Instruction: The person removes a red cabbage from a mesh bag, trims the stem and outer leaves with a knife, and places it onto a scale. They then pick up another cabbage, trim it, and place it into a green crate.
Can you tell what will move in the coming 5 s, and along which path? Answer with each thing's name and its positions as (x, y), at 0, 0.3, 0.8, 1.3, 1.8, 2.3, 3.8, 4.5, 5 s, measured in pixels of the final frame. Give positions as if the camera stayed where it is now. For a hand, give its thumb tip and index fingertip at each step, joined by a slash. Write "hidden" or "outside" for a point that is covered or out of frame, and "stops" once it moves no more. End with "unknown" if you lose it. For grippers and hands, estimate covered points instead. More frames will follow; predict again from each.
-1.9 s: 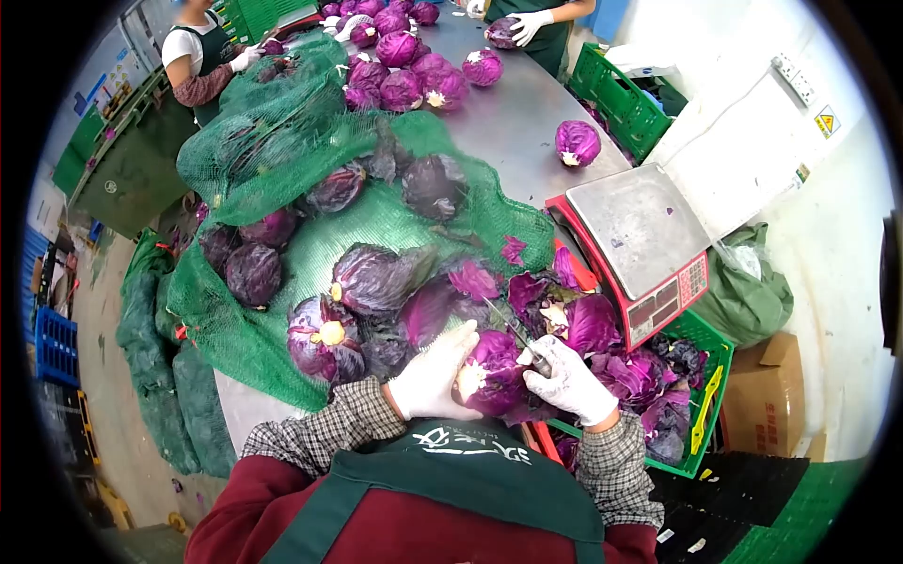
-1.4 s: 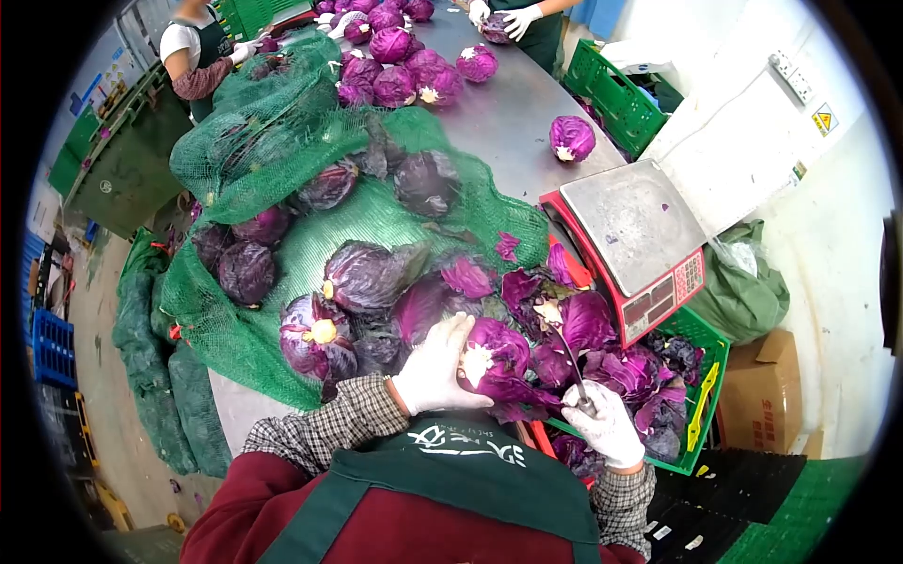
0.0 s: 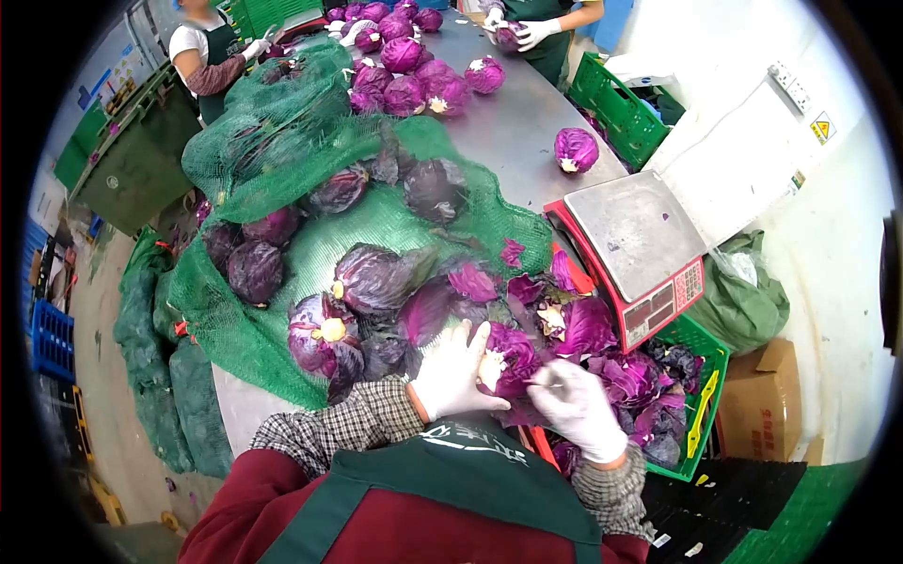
curved knife with wooden handle: (542, 355) (567, 364) (493, 346) (499, 339) (547, 332) (605, 333) (651, 369) (530, 374) (550, 357)
left hand: (502, 404)/(480, 322) (506, 405)/(480, 322) (504, 404)/(487, 325) (504, 404)/(484, 326) (505, 404)/(482, 324) (504, 406)/(480, 325) (479, 396)/(517, 319) (510, 404)/(486, 322) (526, 397)/(501, 318)
right hand: (532, 390)/(538, 384) (545, 396)/(554, 374) (514, 371)/(509, 349) (511, 366)/(516, 348) (539, 369)/(539, 360) (581, 363)/(583, 356) (629, 399)/(642, 385) (519, 394)/(543, 363) (538, 372)/(541, 352)

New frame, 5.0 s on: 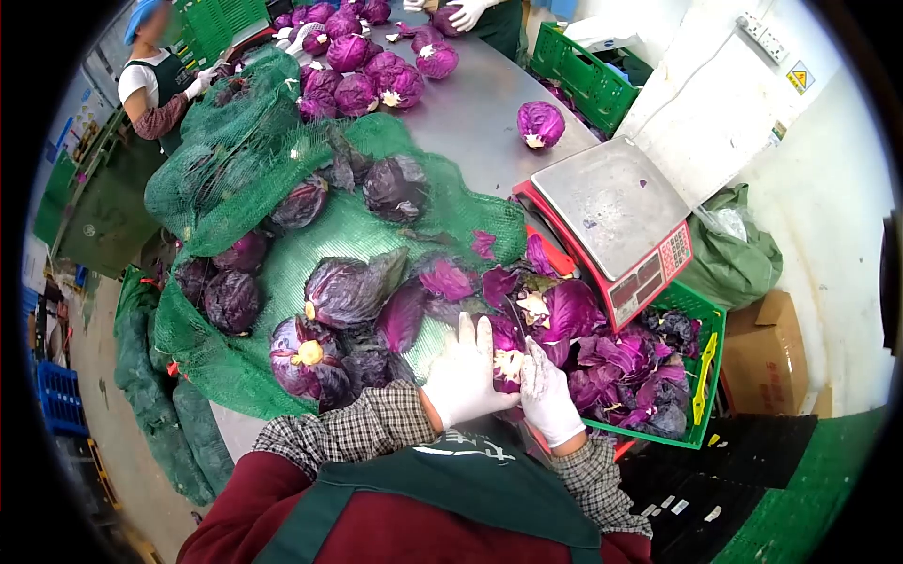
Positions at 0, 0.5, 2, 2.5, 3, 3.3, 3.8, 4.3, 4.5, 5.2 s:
red cabbage: (502, 352) (451, 379) (438, 375) (429, 367) (456, 341) (454, 336) (456, 330) (462, 323) (464, 328) (438, 391)
curved knife with wooden handle: (534, 350) (551, 330) (486, 321) (475, 341) (531, 322) (612, 276) (488, 326) (481, 307) (493, 295) (584, 324)
purple cabbage leaf: hidden hidden hidden hidden (514, 307) (576, 310) hidden hidden hidden hidden
left hand: (513, 395)/(477, 317) (441, 427)/(422, 329) (406, 387)/(432, 357) (395, 385)/(416, 348) (460, 375)/(456, 308) (462, 373)/(435, 295) (471, 366)/(435, 294) (483, 357)/(440, 291) (476, 368)/(436, 298) (451, 400)/(411, 324)
right hand: (524, 367)/(525, 345) (541, 376)/(545, 355) (482, 357)/(472, 324) (468, 370)/(463, 362) (528, 331)/(517, 340) (561, 334)/(568, 323) (492, 353)/(495, 323) (494, 328)/(495, 309) (507, 322)/(504, 301) (583, 347)/(580, 332)

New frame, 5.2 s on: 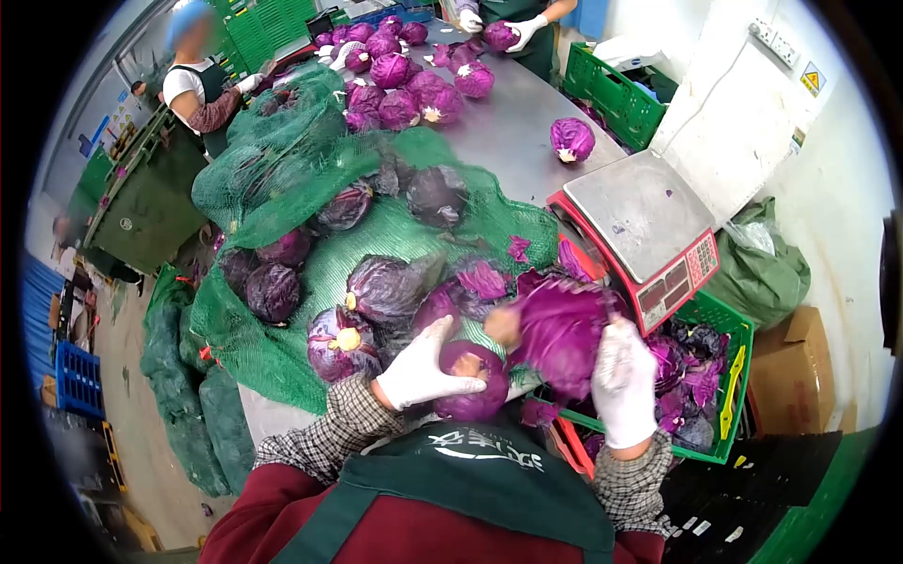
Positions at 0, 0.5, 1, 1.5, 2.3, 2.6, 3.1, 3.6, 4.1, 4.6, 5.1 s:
red cabbage: (470, 381) (471, 363) (484, 343) (475, 339) (501, 337) (507, 338) (485, 329) (483, 327) (506, 332) stops
curved knife with wooden handle: (610, 310) (564, 342) (534, 339) (512, 323) (551, 310) (540, 318) (596, 279) (518, 313) (563, 333) (544, 333) (540, 343)
large cupped cabbage leaf: (560, 333) (651, 363) stops
left hand: (481, 388)/(447, 317) (471, 373)/(467, 318) (482, 352)/(495, 307) (457, 293)/(462, 285) (504, 382)/(504, 311) (511, 379)/(504, 299) (479, 350)/(463, 292) (484, 341)/(465, 289) (507, 369)/(480, 296) (502, 384)/(486, 296) (522, 360)/(489, 292)
right hand: (608, 331)/(606, 318) (546, 374)/(557, 346) (509, 368)/(523, 339) (487, 358)/(504, 315) (531, 340)/(536, 315) (536, 342)/(539, 318) (580, 314)/(586, 306) (508, 337)/(511, 312) (541, 361)/(542, 341) (539, 357)/(542, 330) (541, 368)/(549, 341)

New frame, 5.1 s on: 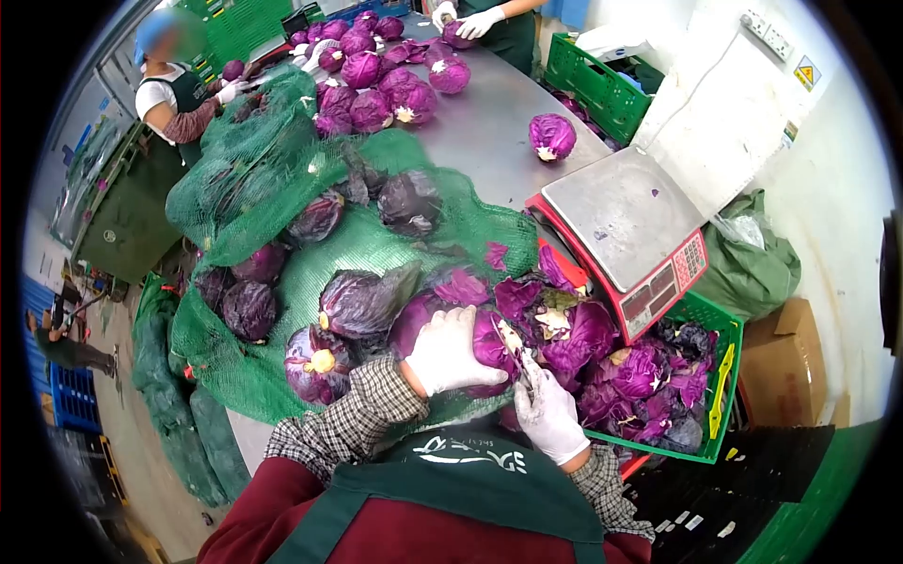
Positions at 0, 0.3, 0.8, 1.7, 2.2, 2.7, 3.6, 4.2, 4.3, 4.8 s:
red cabbage: (483, 352) (485, 349) (491, 348) (470, 363) (447, 380) (437, 362) (459, 362) (450, 368) (453, 368) (456, 353)
curved knife with wooden handle: (518, 360) (518, 356) (519, 334) (495, 341) (522, 316) (674, 346) (555, 317) (467, 349) (472, 353) (539, 318)
purple cabbage leaf: hidden hidden hidden hidden (496, 333) (626, 358) hidden hidden hidden hidden
left hand: (499, 378)/(464, 306) (502, 373)/(470, 303) (511, 367)/(471, 307) (477, 397)/(455, 321) (445, 418)/(428, 342) (438, 406)/(414, 326) (453, 402)/(445, 324) (450, 406)/(439, 332) (454, 406)/(445, 331) (456, 393)/(432, 316)
right hand: (518, 385)/(527, 358) (525, 385)/(526, 367) (529, 357)/(532, 346) (507, 365)/(506, 347) (524, 345)/(521, 327) (656, 374)/(648, 374) (537, 345)/(538, 333) (462, 377)/(460, 341) (468, 376)/(465, 345) (498, 372)/(506, 351)

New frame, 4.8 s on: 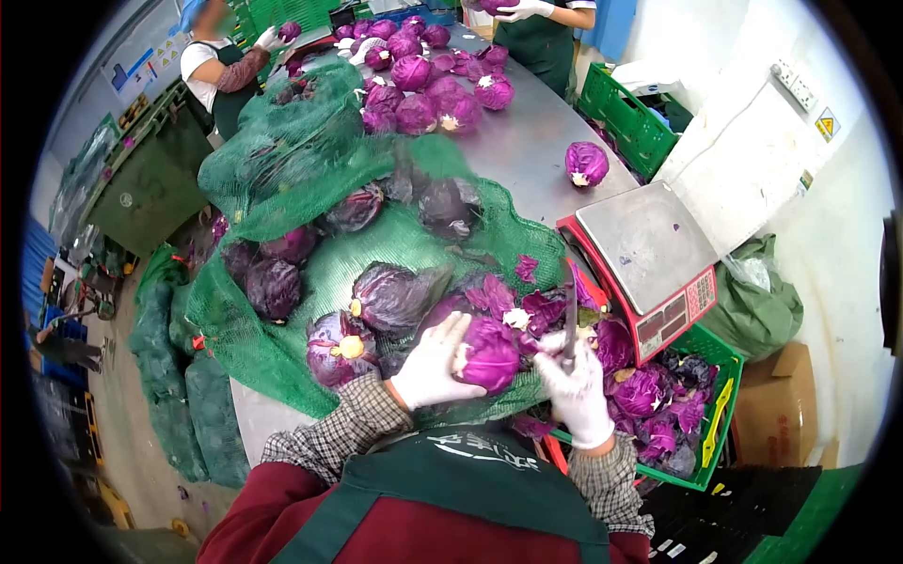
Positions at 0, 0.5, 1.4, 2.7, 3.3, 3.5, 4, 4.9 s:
curved knife with wooden handle: (570, 327) (517, 356) (510, 355) (528, 357) (520, 367) (523, 341) (520, 367) (587, 389)
left hand: (479, 393)/(465, 316) (476, 407)/(450, 318) (480, 400)/(473, 311) (474, 385)/(479, 300) (482, 392)/(475, 315) (482, 386)/(488, 330) (487, 383)/(496, 357) (476, 398)/(503, 346)
right hand: (527, 373)/(536, 354) (500, 390)/(513, 362) (503, 360)/(502, 351) (536, 360)/(537, 356) (515, 373)/(514, 352) (516, 362)/(515, 351) (509, 369)/(509, 357) (560, 420)/(559, 413)

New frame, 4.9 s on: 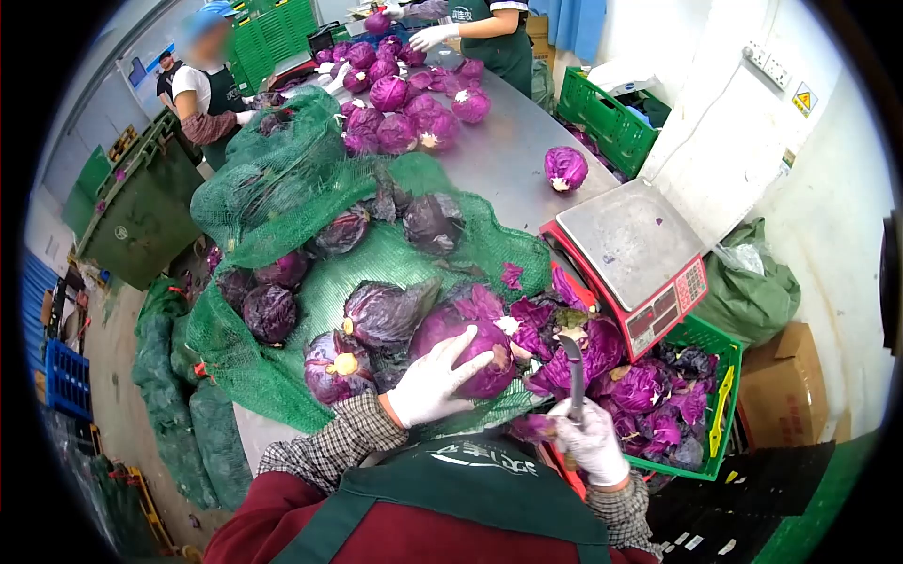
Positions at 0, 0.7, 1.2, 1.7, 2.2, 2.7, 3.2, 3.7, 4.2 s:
red cabbage: (478, 362) (474, 357) (479, 362) (476, 361) (467, 382) (472, 378) (468, 360) (460, 360) (459, 361)
curved knife with wooden handle: (577, 388) (518, 374) (548, 394) (514, 363) (518, 357) (527, 347) (522, 352) (510, 343) (511, 358)
left hand: (470, 405)/(491, 352) (480, 396)/(486, 368) (483, 404)/(487, 351) (489, 404)/(465, 325) (469, 420)/(443, 345) (380, 363)/(243, 252) (479, 390)/(462, 328) (460, 366)/(436, 336) (467, 395)/(433, 322)
right hand: (553, 420)/(551, 413) (505, 394)/(509, 386) (539, 402)/(546, 382) (503, 373)/(503, 360) (495, 386)/(502, 361) (511, 378)/(508, 368) (499, 372)/(499, 359) (487, 374)/(497, 342) (504, 414)/(493, 385)

